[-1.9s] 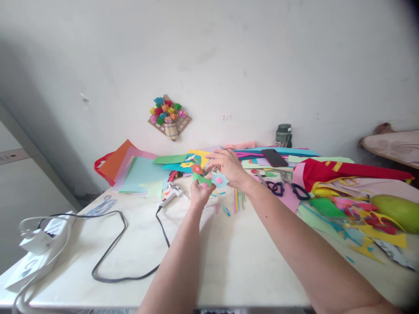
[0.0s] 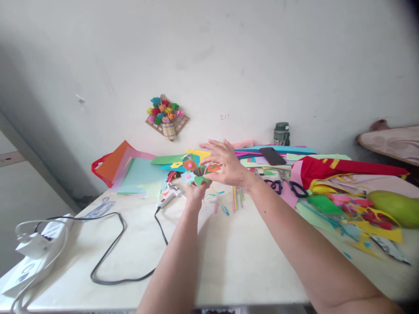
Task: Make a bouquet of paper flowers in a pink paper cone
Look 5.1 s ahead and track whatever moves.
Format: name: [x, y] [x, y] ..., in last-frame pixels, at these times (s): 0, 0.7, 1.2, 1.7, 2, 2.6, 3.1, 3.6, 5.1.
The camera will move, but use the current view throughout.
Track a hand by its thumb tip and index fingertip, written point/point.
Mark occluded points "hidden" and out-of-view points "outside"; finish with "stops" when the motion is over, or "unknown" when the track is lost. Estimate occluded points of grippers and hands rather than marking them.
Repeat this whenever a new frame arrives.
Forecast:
orange paper flower with yellow stem: [235, 195] [235, 195] [235, 195] [238, 181] [233, 177] [216, 180] [217, 180] [218, 176] [220, 179]
left hand: [210, 180]/[206, 180] [211, 181]/[206, 180] [214, 183]/[210, 183] [216, 186]/[213, 185] stops
right hand: [205, 175]/[200, 169] [235, 179]/[235, 181] [237, 189]/[236, 190] [236, 181]/[236, 182] [230, 176]/[230, 177] [212, 177]/[215, 175] [214, 176]/[216, 175] [214, 171]/[215, 172] [220, 167]/[219, 170]

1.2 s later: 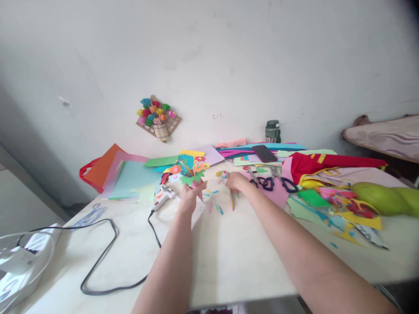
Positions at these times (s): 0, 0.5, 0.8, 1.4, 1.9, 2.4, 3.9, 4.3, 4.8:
orange paper flower with yellow stem: [230, 191] [229, 181] [224, 176] [207, 181] [208, 180] [209, 176] [211, 179] [209, 180] [207, 179]
right hand: [230, 188]/[229, 189] [229, 180]/[229, 181] [222, 176]/[222, 176] [204, 178]/[208, 175] [207, 176]/[208, 176] [206, 171]/[208, 172] [212, 167]/[211, 171] [209, 171]/[209, 173] [206, 178]/[207, 179]

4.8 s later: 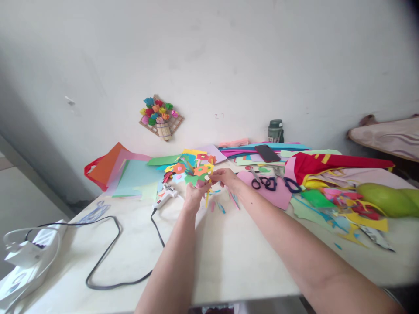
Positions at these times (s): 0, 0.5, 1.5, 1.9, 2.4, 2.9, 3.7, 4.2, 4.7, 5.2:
orange paper flower with yellow stem: [210, 177] [211, 177] [217, 176] [222, 186] [213, 173] [219, 163] [218, 161] [212, 166] [209, 170] [210, 164]
right hand: [209, 176]/[210, 178] [209, 176]/[212, 177] [211, 179]/[212, 179] [210, 181]/[210, 178] [209, 177]/[212, 178] [216, 161]/[219, 164] [210, 153]/[206, 155] [205, 164]/[202, 166] [201, 171]/[203, 173] [202, 168]/[203, 171]

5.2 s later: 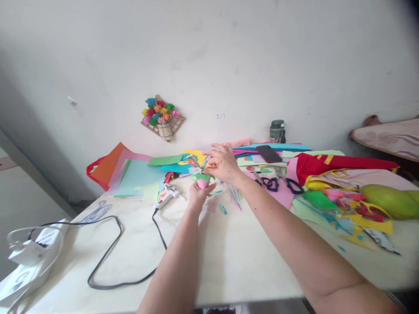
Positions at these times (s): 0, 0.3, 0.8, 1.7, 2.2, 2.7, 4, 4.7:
paper flower bouquet in pink cone: [201, 174] [201, 174] [201, 175] [201, 175] [199, 172] [196, 173] [193, 173] [190, 173]
pale blue paper flower with pink center: [196, 170] [196, 170] [196, 172] [195, 173] [186, 168] [179, 167] [177, 167] [175, 168]
orange paper flower with yellow stem: [211, 165] [209, 167] [210, 167] [209, 166] [200, 171] [196, 170] [182, 176] [176, 176]
blue paper flower with pink stem: [234, 195] [234, 195] [234, 195] [234, 195] [234, 195] [234, 195] [234, 189] [217, 167]
left hand: [216, 185]/[208, 185] [216, 185]/[207, 186] [216, 185]/[208, 185] [216, 185]/[208, 185] [214, 183]/[208, 183] [210, 184]/[208, 184] stops
right hand: [203, 169]/[205, 172] [203, 169]/[204, 172] [205, 168]/[206, 174] [203, 170]/[205, 175] [206, 181]/[194, 156] [227, 152]/[224, 155] [225, 187]/[228, 186] [214, 169]/[216, 171]

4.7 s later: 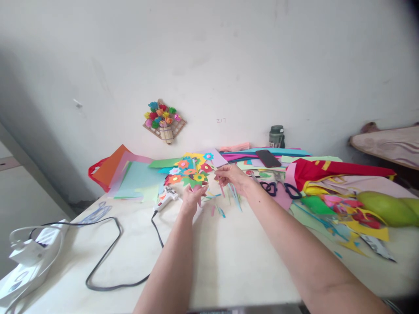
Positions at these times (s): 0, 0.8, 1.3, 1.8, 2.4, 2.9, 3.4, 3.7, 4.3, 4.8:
blue paper flower with pink stem: [215, 171] [211, 187] [211, 187] [213, 189] [214, 187] [214, 187] [211, 187] [209, 187] stops
right hand: [213, 173]/[215, 174] [207, 180]/[208, 184] [207, 181]/[209, 186] [208, 185]/[208, 188] [207, 181]/[208, 185] [210, 186]/[207, 186] [207, 189]/[207, 190] [211, 197]/[211, 197] [209, 194]/[210, 193] [210, 201]/[210, 200]

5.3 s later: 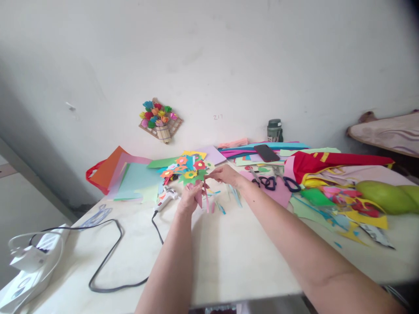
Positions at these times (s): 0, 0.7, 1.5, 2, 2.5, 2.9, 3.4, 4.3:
paper flower bouquet in pink cone: [190, 175] [197, 175] [195, 174] [199, 174] stops
pale blue paper flower with pink center: [173, 167] [180, 166] [179, 165] [182, 165] [183, 164] [184, 165] stops
orange paper flower with yellow stem: [167, 174] [176, 172] [173, 171] [177, 170] [180, 168] [182, 170] [187, 178] [190, 176]
blue paper flower with pink stem: [206, 188] [211, 191] [210, 188] [211, 188] [212, 186] [216, 176] [240, 139] [207, 151]
left hand: [203, 184]/[204, 185] [209, 187]/[210, 184] [205, 185]/[209, 181] [209, 186]/[209, 187] [209, 186]/[211, 185] [211, 187]/[211, 188] [214, 187]/[209, 194] [215, 188]/[208, 191]
right hand: [207, 176]/[211, 180] [207, 170]/[217, 174] [209, 168]/[215, 177] [213, 171]/[215, 176] [211, 169]/[214, 175] [211, 171]/[216, 176] [240, 134]/[239, 142] [202, 150]/[206, 157]

